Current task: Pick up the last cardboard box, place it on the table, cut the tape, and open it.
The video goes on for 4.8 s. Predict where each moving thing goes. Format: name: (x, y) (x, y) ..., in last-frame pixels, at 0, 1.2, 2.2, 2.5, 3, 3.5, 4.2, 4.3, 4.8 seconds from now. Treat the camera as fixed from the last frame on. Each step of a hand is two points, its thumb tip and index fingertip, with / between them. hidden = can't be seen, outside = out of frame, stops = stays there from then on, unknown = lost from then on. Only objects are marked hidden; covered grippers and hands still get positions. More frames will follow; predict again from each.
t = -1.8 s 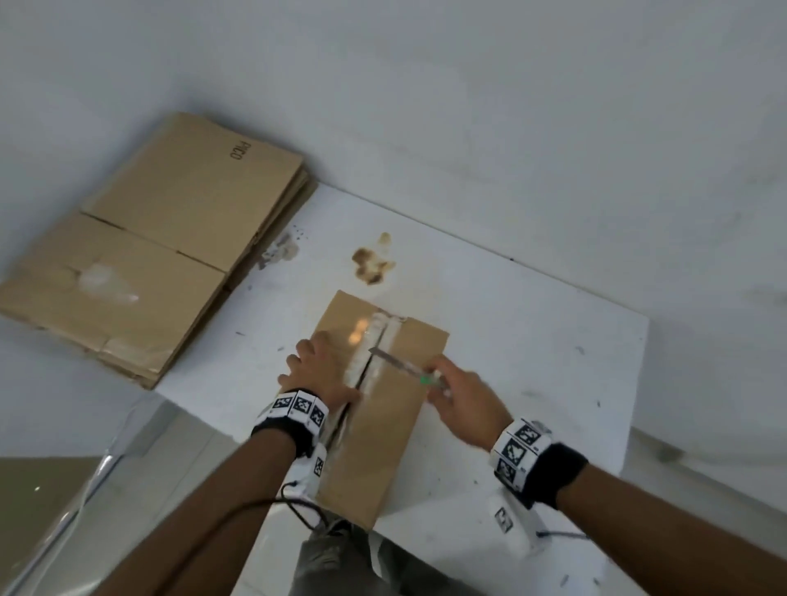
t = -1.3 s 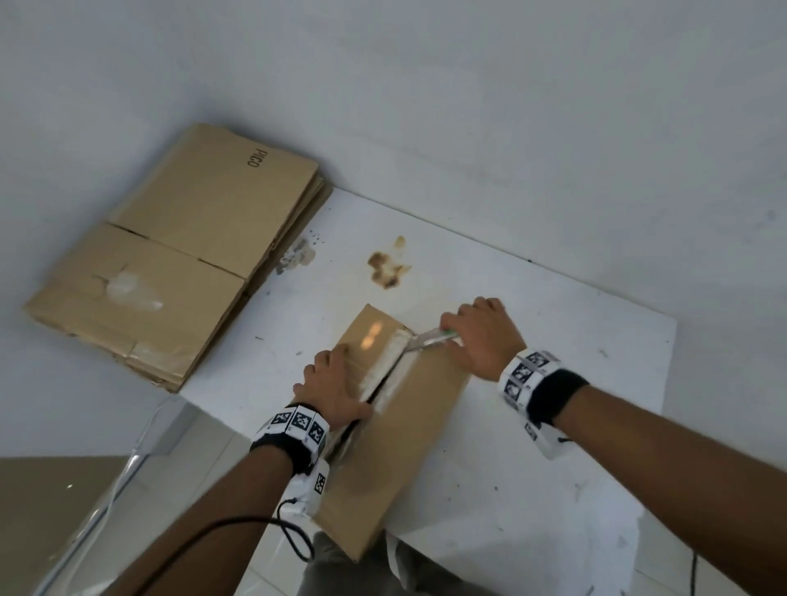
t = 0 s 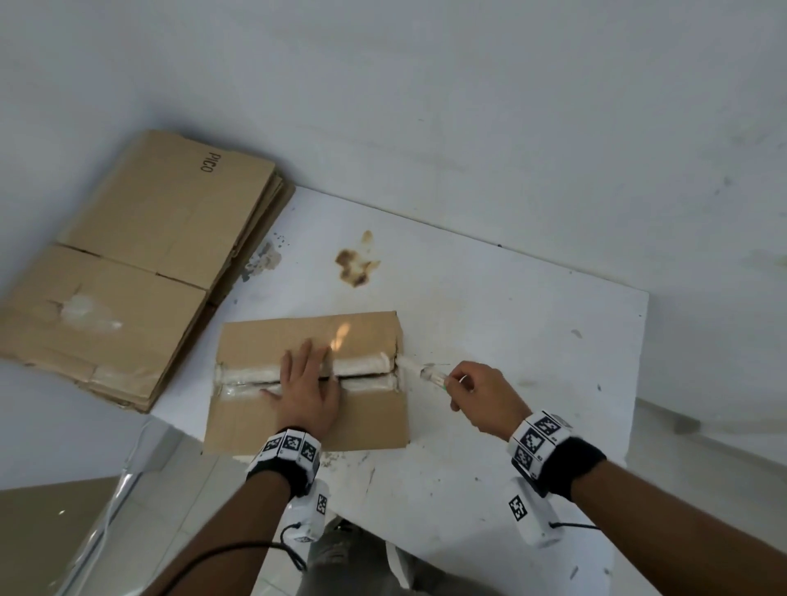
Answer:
cardboard box with printed inside: (310, 382) (326, 356) (322, 368) (323, 367) (323, 347) (325, 345) (316, 377) (321, 377) (373, 337)
green utility knife: (430, 375) (435, 377) (444, 413) (440, 416) (397, 354) (425, 409) (435, 383) (435, 383) hidden
left hand: (334, 379)/(326, 353) (378, 407)/(347, 349) (394, 430)/(375, 374) (394, 430)/(374, 374) (343, 335)/(339, 359) (363, 332)/(351, 354) (268, 427)/(259, 396) (280, 425)/(287, 377) (279, 414)/(320, 361)
right hand: (448, 379)/(451, 389) (430, 387)/(440, 375) (447, 424)/(459, 413) (445, 425)/(443, 405) (407, 359)/(405, 363) (434, 403)/(439, 413) (339, 407)/(336, 407) (333, 404)/(342, 399) (397, 379)/(404, 364)

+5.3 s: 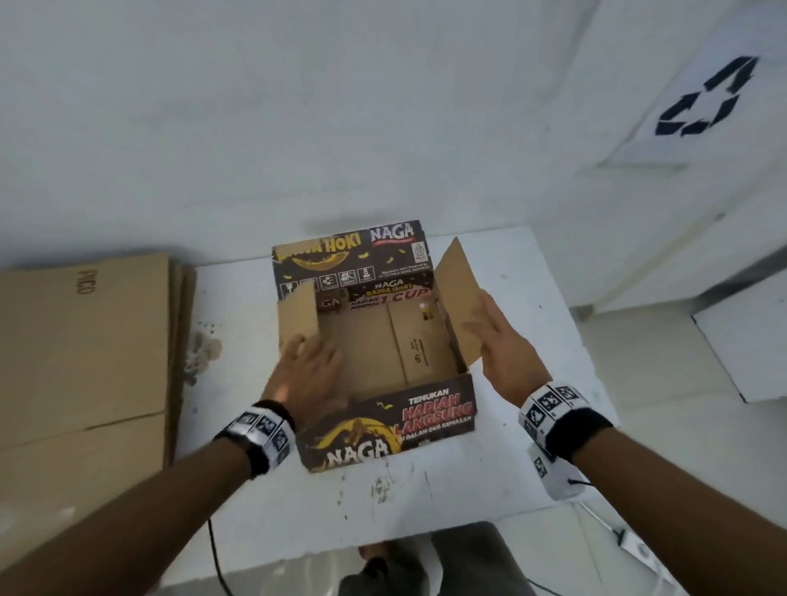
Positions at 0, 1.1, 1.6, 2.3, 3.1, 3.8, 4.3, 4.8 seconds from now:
cardboard box with printed inside: (375, 347) (355, 290) (307, 309) (254, 338) (310, 288) (335, 325) (351, 377) (347, 374)
left hand: (345, 399)/(329, 353) (325, 311)/(315, 300) (311, 359)/(269, 319) (284, 383)/(213, 341) (362, 355)/(296, 296) (273, 335)/(220, 358) (341, 390)/(296, 339) (315, 358)/(299, 299)
right hand: (488, 341)/(467, 320) (402, 345)/(419, 342) (337, 312)/(337, 303) (314, 430)/(328, 392) (314, 252)/(317, 265) (385, 292)/(399, 291) (344, 345)/(347, 284) (360, 331)/(357, 278)

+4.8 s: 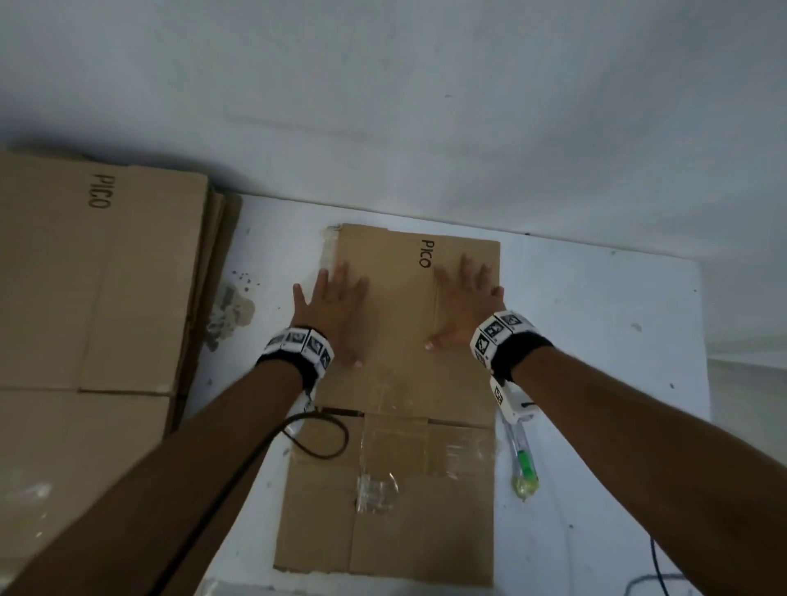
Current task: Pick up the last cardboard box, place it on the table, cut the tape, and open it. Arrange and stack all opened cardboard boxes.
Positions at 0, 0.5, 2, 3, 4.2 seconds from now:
cardboard box with printed inside: (396, 399) (400, 408) (27, 387) (52, 398) (81, 460)
stack of flattened cardboard boxes: (96, 356) (96, 356) (96, 356) (65, 410) (421, 330)
left hand: (362, 367)/(360, 282) (380, 495)/(332, 424) outside outside outside
right hand: (426, 348)/(441, 272) (414, 503)/(440, 434) (42, 419)/(162, 404) (103, 415)/(181, 404) (210, 519)/(272, 465)

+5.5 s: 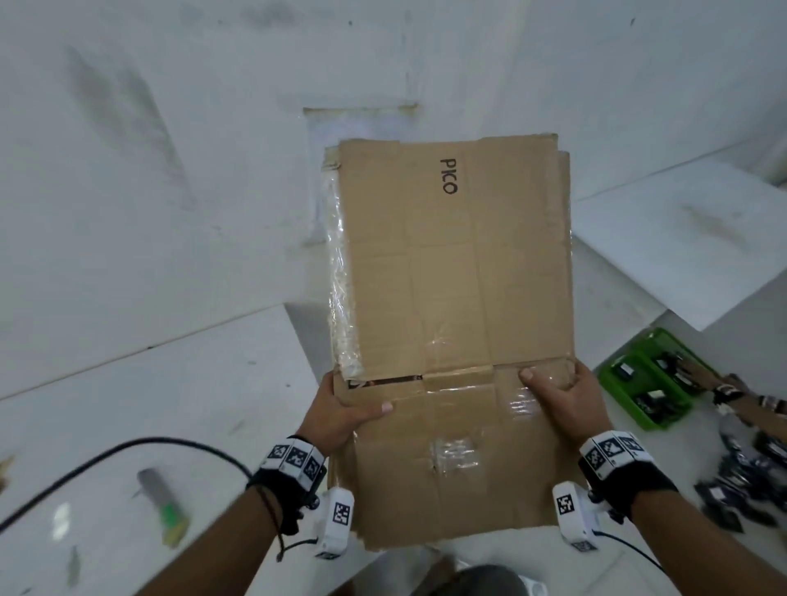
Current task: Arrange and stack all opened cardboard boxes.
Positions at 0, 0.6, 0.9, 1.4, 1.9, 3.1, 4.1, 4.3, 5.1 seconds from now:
cardboard box with printed inside: (453, 344) (479, 365) (463, 393) (429, 423) (419, 432) (425, 439) stops
stack of flattened cardboard boxes: (569, 326) (526, 320) (499, 348) (462, 389) (367, 402) (456, 495) (453, 498) stops
left hand: (393, 411)/(364, 378) (470, 414)/(445, 410) (462, 430)/(431, 436) (420, 453)/(404, 454) (395, 433)/(366, 436) (426, 496)/(391, 490) (400, 450)/(373, 447) (403, 447)/(374, 439) (423, 507)/(420, 492)
right hand: (524, 375)/(540, 359) (519, 355)/(519, 348) (496, 382)/(495, 377) (456, 416)/(458, 412) (437, 407)/(445, 398) (460, 445)/(459, 431) (444, 414)/(446, 402) (436, 416)/(437, 402) (472, 486)/(453, 462)

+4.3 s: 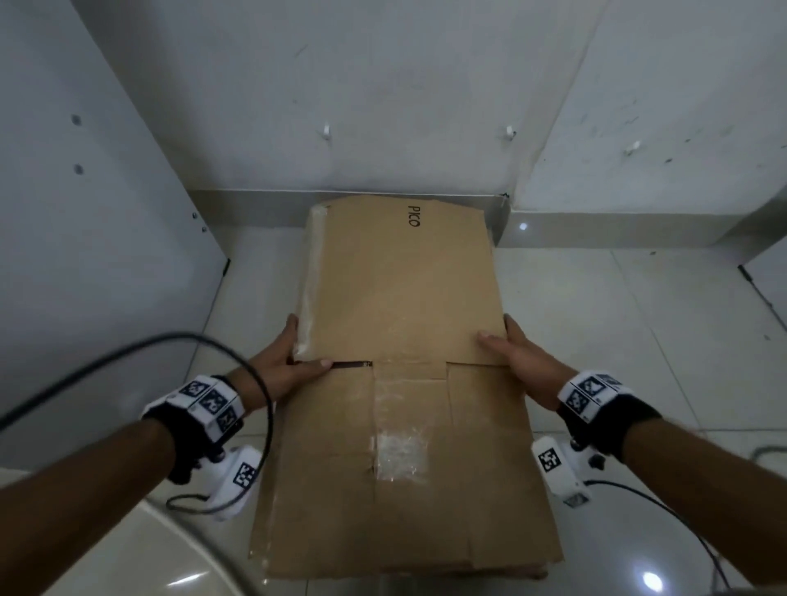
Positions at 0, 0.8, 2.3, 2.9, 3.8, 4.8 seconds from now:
cardboard box with printed inside: (403, 375) (401, 366) (400, 365) (413, 375) (415, 375) (418, 358)
stack of flattened cardboard boxes: (412, 575) (408, 568) (407, 565) (414, 581) (286, 399) (314, 299)
left hand: (340, 353)/(294, 311) (315, 544)/(330, 496) (309, 449)/(313, 432) (315, 448)/(312, 428) (353, 237)/(321, 246) (327, 422)/(300, 365)
right hand: (472, 326)/(495, 312) (495, 574)/(468, 473) (526, 410)/(502, 433) (525, 436)/(523, 436) (506, 252)/(503, 246) (519, 369)/(520, 378)

